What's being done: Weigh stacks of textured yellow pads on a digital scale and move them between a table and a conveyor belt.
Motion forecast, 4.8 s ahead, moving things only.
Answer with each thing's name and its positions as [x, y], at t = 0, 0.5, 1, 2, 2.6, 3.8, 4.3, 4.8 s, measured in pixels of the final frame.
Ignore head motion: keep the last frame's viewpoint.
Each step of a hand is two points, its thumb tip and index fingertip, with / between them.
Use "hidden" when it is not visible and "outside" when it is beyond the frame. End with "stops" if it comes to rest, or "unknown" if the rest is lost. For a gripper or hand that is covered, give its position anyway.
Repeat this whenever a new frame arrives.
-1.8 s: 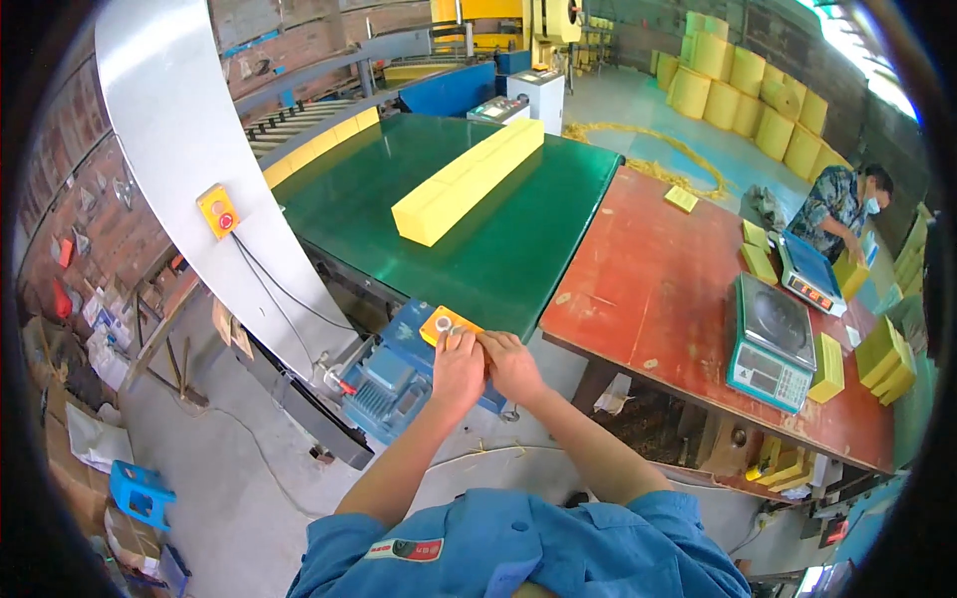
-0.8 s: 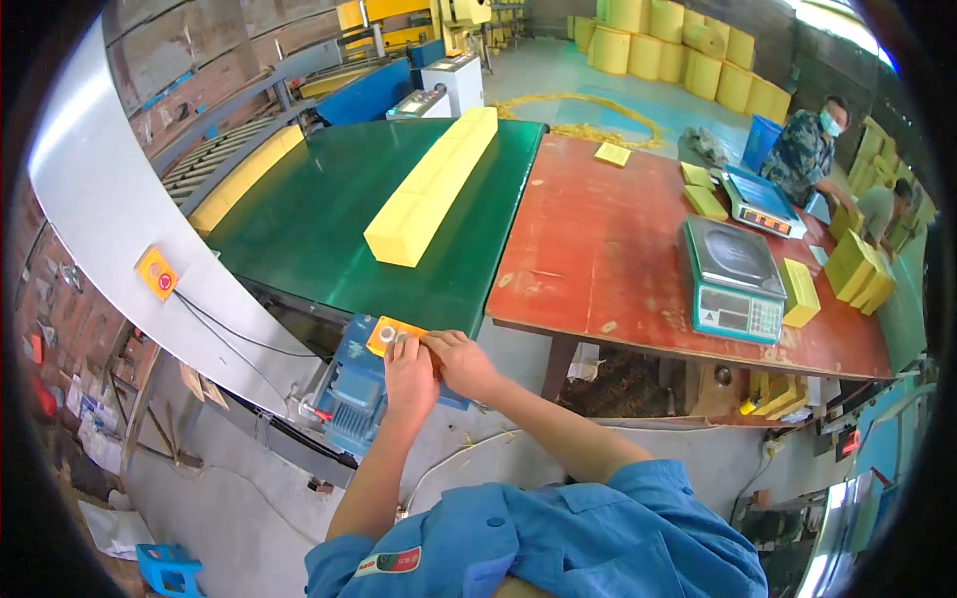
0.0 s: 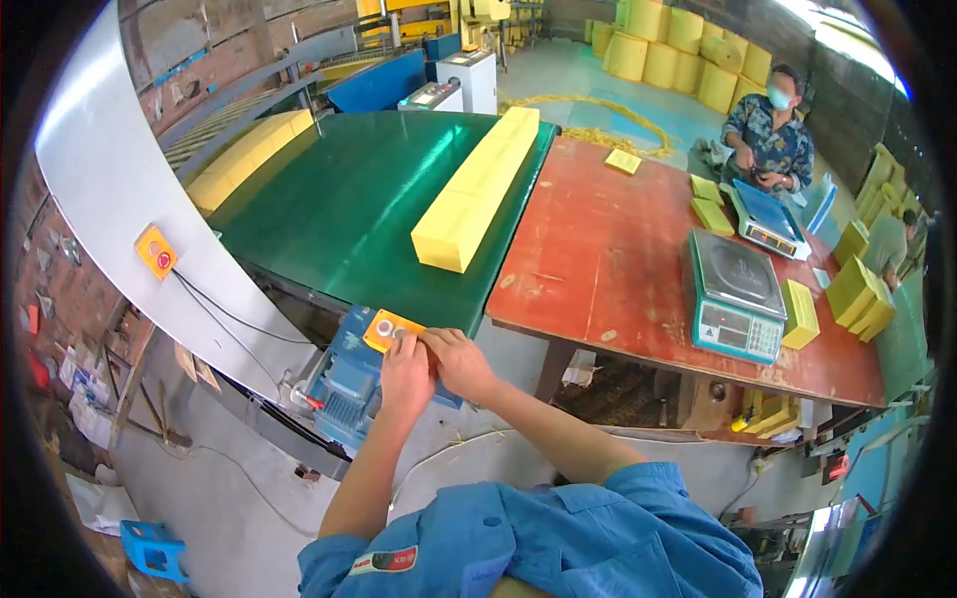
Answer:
yellow pad stack: [444, 242] [444, 242] [444, 242] [576, 217] [700, 291] [750, 251] [755, 258] [755, 258]
yellow pad stack: [468, 203] [468, 203] [468, 203] [468, 203] [468, 203] [468, 203] [563, 172] [655, 239]
left hand: [428, 364]/[422, 348] [428, 365]/[423, 348] [424, 368]/[418, 350] [527, 255]/[518, 252] [649, 311]/[644, 304] [652, 232]/[657, 235] [536, 209]/[519, 205] [630, 280]/[634, 270]
right hand: [436, 360]/[423, 336] [436, 360]/[423, 335] [433, 361]/[420, 338] [574, 326]/[568, 322] [679, 366]/[661, 356] [753, 251]/[751, 234] [547, 194]/[544, 177] [647, 277]/[648, 263]

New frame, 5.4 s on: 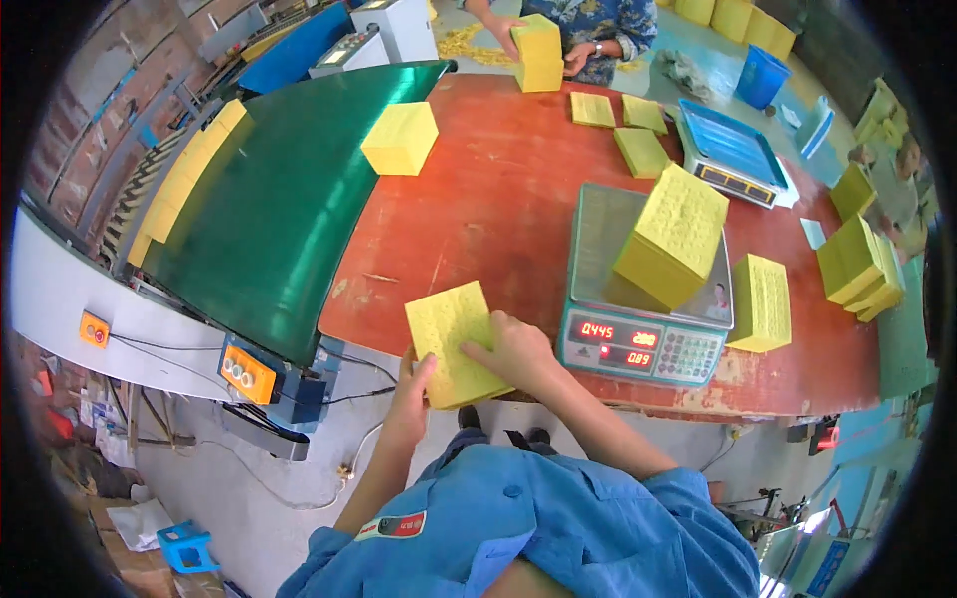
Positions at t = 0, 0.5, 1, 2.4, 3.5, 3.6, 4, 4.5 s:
yellow pad stack: [456, 344] [452, 367] [642, 191] [689, 179] [724, 196] stops
left hand: [431, 362]/[424, 344] [416, 384]/[432, 369] [582, 193]/[599, 188] [631, 140]/[643, 157] [511, 335]/[541, 308] [509, 347]/[542, 325] [526, 328]/[560, 319] [576, 257]/[597, 257]
right hand: [465, 349]/[499, 331] [498, 370]/[507, 350] [702, 239]/[690, 219] [725, 240]/[719, 226] [753, 358]/[742, 349] [752, 361]/[741, 353] [741, 372]/[732, 365] [739, 355]/[731, 344]

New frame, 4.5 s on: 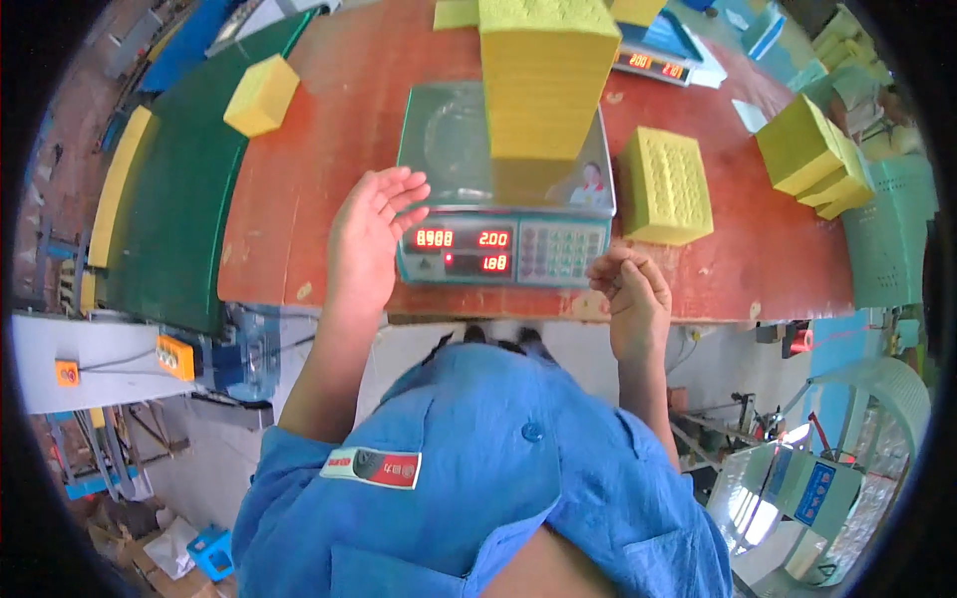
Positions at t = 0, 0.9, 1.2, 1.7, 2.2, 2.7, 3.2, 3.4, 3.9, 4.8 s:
yellow pad stack: [540, 124] [532, 219] [541, 218] [749, 204] [753, 199] [767, 175] [763, 154] stops
yellow pad stack: [546, 42] [573, 114] [577, 116] [751, 125] [761, 141] [783, 128] stops
yellow pad stack: [262, 96] [262, 96] [262, 96] [262, 96] [262, 96] [262, 96] [262, 96] [262, 96] [262, 96] [304, 171]
left hand: [366, 170]/[406, 163] [460, 116]/[493, 110] [508, 72]/[529, 91] [668, 102]/[682, 108] [758, 142]/[744, 148] [783, 123]/[761, 115] [782, 170]/[754, 141] [619, 187]/[609, 167] [239, 214]/[248, 211] [285, 170]/[300, 159]
right hand: [630, 254]/[616, 241] [598, 220]/[603, 200] [584, 225]/[565, 217] [748, 225]/[723, 200] [764, 190]/[744, 187] [758, 195]/[763, 186] [761, 212]/[754, 200] [687, 223]/[677, 215] [320, 295]/[309, 283] [334, 267]/[330, 257]

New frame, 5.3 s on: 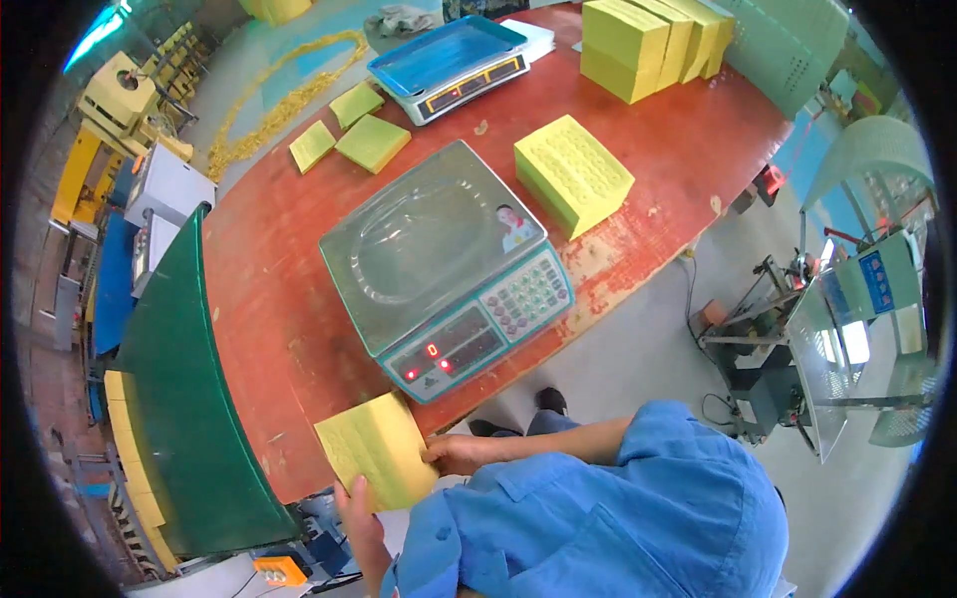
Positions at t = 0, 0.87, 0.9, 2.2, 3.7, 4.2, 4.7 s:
yellow pad stack: [377, 451] [420, 207] [415, 205] [399, 240] stops
left hand: [357, 481]/[348, 460] [385, 267]/[400, 250] [381, 262]/[401, 244] [553, 192]/[545, 192] [535, 288]/[508, 280] [299, 576]/[294, 575] [305, 564]/[286, 563]
right hand: [422, 462]/[410, 467] [494, 193]/[476, 167] [481, 193]/[465, 169] [606, 232]/[610, 194] [652, 179]/[643, 174] [402, 505]/[388, 507] [302, 557]/[279, 562]

